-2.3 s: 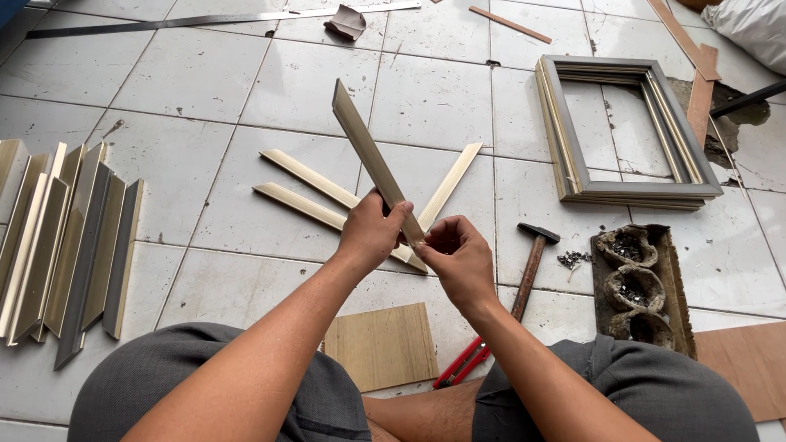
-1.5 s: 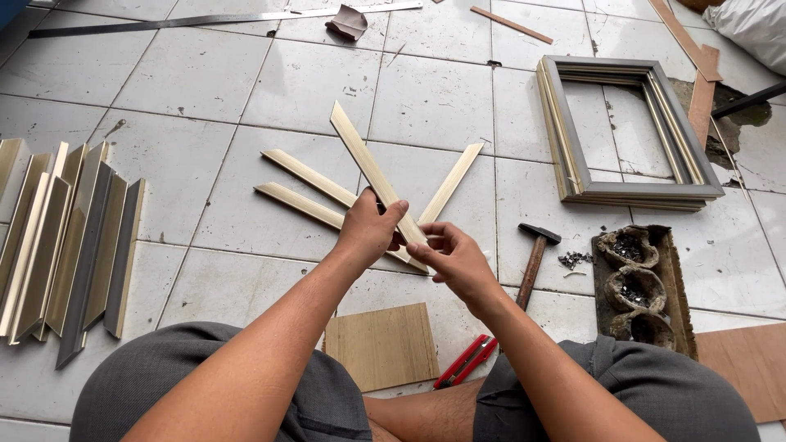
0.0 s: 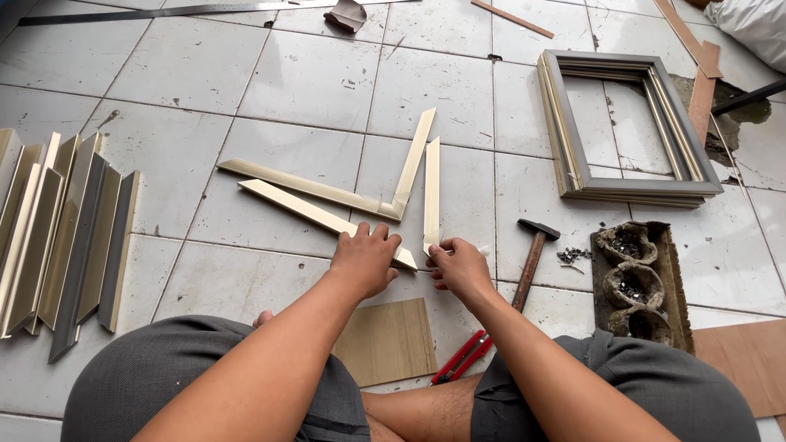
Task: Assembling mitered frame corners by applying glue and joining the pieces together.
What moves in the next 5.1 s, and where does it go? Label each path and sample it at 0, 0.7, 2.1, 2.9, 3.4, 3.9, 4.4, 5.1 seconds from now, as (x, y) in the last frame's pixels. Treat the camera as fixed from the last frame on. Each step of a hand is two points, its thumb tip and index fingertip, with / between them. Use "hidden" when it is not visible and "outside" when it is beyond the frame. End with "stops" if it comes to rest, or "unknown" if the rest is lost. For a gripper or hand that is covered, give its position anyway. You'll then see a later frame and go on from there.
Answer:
long gold mitered frame strip: (324, 219) (313, 224) (306, 233) stops
left hand: (392, 271)/(392, 240) (390, 259)/(393, 247) (394, 261)/(394, 249) (393, 261)/(396, 248) (396, 260)/(404, 239) (400, 252)/(414, 253) (400, 260)/(415, 253) (403, 259)/(412, 257)
right hand: (433, 247)/(440, 251) (423, 242)/(428, 253) (419, 239)/(424, 258) (417, 241)/(421, 259) (418, 246)/(421, 262) (423, 266)/(419, 268) (427, 270)/(415, 269) (511, 234)/(505, 228)

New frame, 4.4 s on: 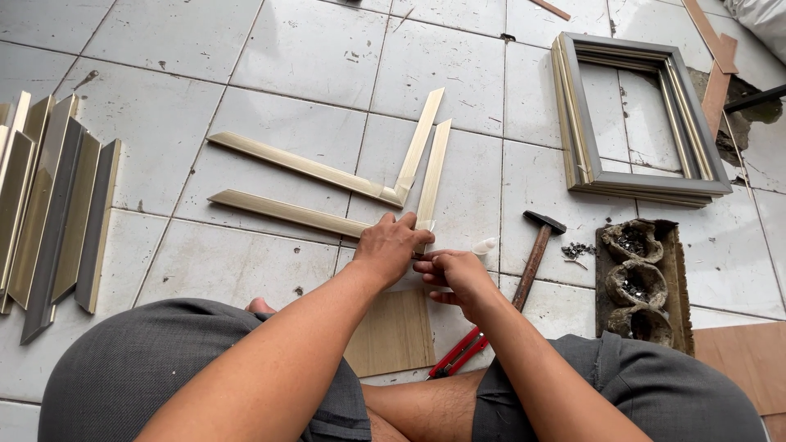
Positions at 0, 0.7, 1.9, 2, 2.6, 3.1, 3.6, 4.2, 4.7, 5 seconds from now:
small white glue bottle: (484, 248) (484, 248) (447, 265) (443, 266) (434, 273) stops
right hand: (437, 262)/(423, 260) (527, 231)/(519, 223) (440, 279)/(454, 272) (440, 282)/(452, 276) (434, 282)/(446, 286) stops

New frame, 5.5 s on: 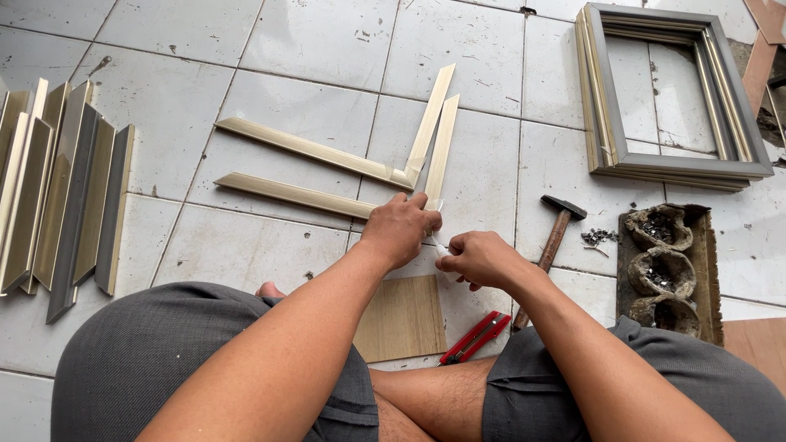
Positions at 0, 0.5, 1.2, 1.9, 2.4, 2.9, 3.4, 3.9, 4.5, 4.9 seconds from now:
short gold mitered frame strip: (441, 157) (440, 157) (442, 164) (456, 170) (450, 170) stops
small white glue bottle: (445, 254) (455, 259) (497, 218) stops
left hand: (419, 229)/(431, 226) (419, 229)/(431, 227) (421, 227)/(430, 229) (431, 233)/(439, 236) (427, 230)/(433, 236) (433, 245)/(440, 210) (430, 238)/(438, 210) (436, 246)/(439, 204) (430, 241)/(435, 207) (434, 223)/(436, 217)
right hand: (446, 264)/(456, 273) (458, 270)/(466, 271) (490, 231)/(501, 212) (439, 247)/(453, 246) (458, 238)/(457, 242) stops

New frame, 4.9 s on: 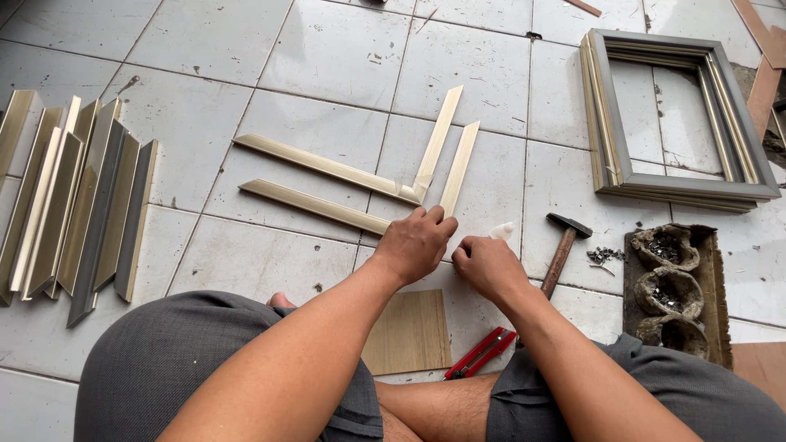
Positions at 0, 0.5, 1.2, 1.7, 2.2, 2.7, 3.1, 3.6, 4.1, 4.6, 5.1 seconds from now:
short gold mitered frame strip: (456, 183) (455, 183) (460, 185) (476, 201) (478, 203) (583, 166) (587, 170) (575, 159) (587, 156) (599, 183) (603, 176)
long gold mitered frame strip: (335, 211) (336, 211) (339, 211) (351, 215) (357, 213) (385, 115) (383, 97) (379, 105) (376, 97) (373, 75) (370, 76)
left hand: (442, 237)/(444, 231) (448, 224)/(432, 236) (400, 231)/(415, 226) (423, 244)/(435, 230) (409, 228)/(387, 240) (437, 208)/(431, 184) (441, 202)/(432, 176) (448, 197)/(427, 180) (448, 195)/(425, 178) (438, 196)/(419, 174) (439, 194)/(419, 170)
right hand: (461, 253)/(460, 260) (461, 252)/(460, 261) (463, 249)/(461, 262) (466, 220)/(464, 234) (468, 216)/(458, 228) (498, 222)/(491, 208) (483, 227)/(485, 204) (489, 216)/(484, 201) (487, 218)/(483, 201) (470, 222)/(468, 209) (473, 220)/(471, 205)

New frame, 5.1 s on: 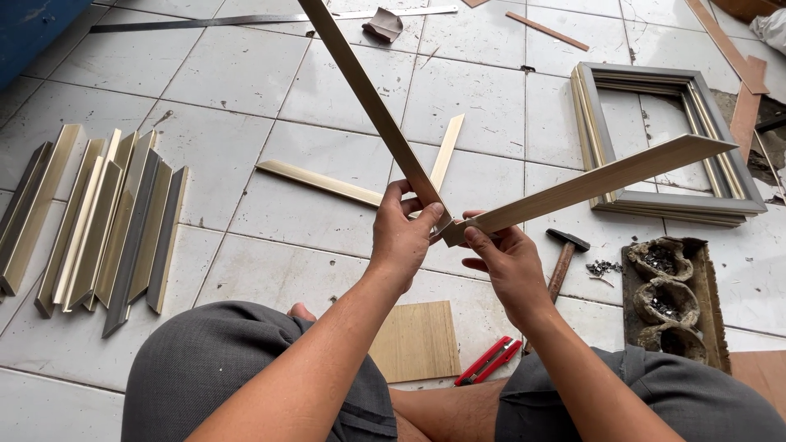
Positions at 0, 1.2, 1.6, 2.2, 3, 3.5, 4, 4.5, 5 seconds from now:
short gold mitered frame strip: (589, 185) (603, 232) (605, 232) (603, 253) (585, 285) (576, 288) (580, 263) (594, 241) (570, 292)
long gold mitered frame strip: (368, 98) (400, 100) (401, 101) (410, 101) (402, 105) (411, 101) (412, 109) (407, 109) (419, 107)
left hand: (435, 205)/(416, 184) (443, 206)/(466, 191) (441, 210)/(461, 195) (447, 237)/(467, 185) (454, 232)/(460, 203) (453, 232)/(461, 202) (455, 238)/(459, 201) (447, 197)/(433, 175) (453, 203)/(440, 175)
right hand: (468, 230)/(466, 216) (462, 229)/(462, 211) (461, 235)/(462, 217) (459, 237)/(462, 218) (452, 238)/(458, 216) (462, 251)/(460, 210) (473, 250)/(464, 219) (485, 242)/(478, 215) (499, 256)/(470, 233)

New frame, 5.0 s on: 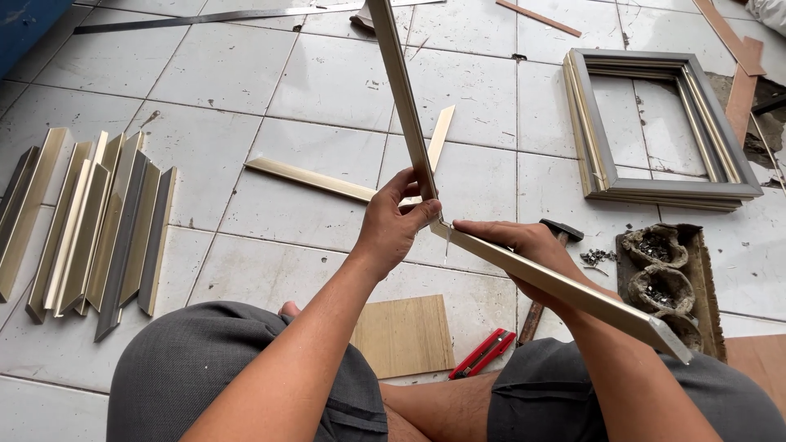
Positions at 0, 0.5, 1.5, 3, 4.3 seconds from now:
short gold mitered frame strip: (559, 285) (552, 312) (543, 315) (558, 325) (550, 316)
long gold mitered frame strip: (404, 102) (406, 104) (397, 111) stops
small white glue bottle: hidden hidden (498, 236) (488, 251) (486, 250)
left hand: (440, 198)/(428, 170) (453, 217)/(445, 189) (446, 231)/(437, 208) (453, 232)/(443, 211) (446, 228)/(437, 208)
right hand: (487, 250)/(458, 228) (474, 242)/(478, 226) (502, 237)/(513, 220) (491, 261)/(487, 256) (492, 265)/(483, 252)

